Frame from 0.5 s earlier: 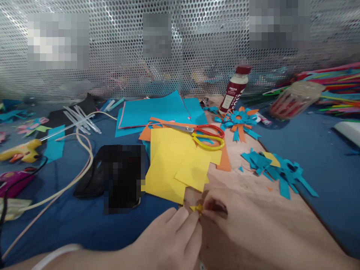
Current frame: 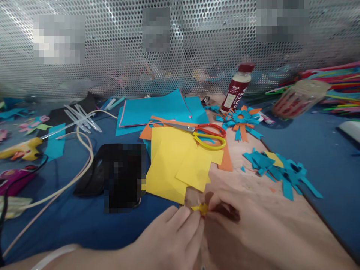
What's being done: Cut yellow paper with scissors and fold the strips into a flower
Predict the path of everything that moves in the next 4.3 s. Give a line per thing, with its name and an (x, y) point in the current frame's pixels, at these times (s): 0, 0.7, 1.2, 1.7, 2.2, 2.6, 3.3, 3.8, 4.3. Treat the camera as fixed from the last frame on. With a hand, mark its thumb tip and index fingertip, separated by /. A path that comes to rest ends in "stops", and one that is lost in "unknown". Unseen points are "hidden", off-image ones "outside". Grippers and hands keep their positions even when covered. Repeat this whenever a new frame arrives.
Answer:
small yellow paper strip: (200, 208) (203, 210) (204, 208) (206, 210) (207, 212) (207, 211) stops
left hand: (196, 239)/(203, 220) (198, 239)/(201, 224) (194, 225)/(203, 221) (197, 216)/(199, 217) (197, 215)/(199, 218) (198, 214)/(199, 216) (194, 236)/(203, 216) (193, 241)/(202, 216) (193, 242)/(204, 216)
right hand: (216, 204)/(213, 214) (212, 232)/(205, 214) (214, 216)/(207, 220) (215, 206)/(211, 216) (216, 208)/(208, 209) (225, 241)/(210, 227) (222, 236)/(207, 221) (222, 234)/(208, 221) (225, 234)/(207, 218)

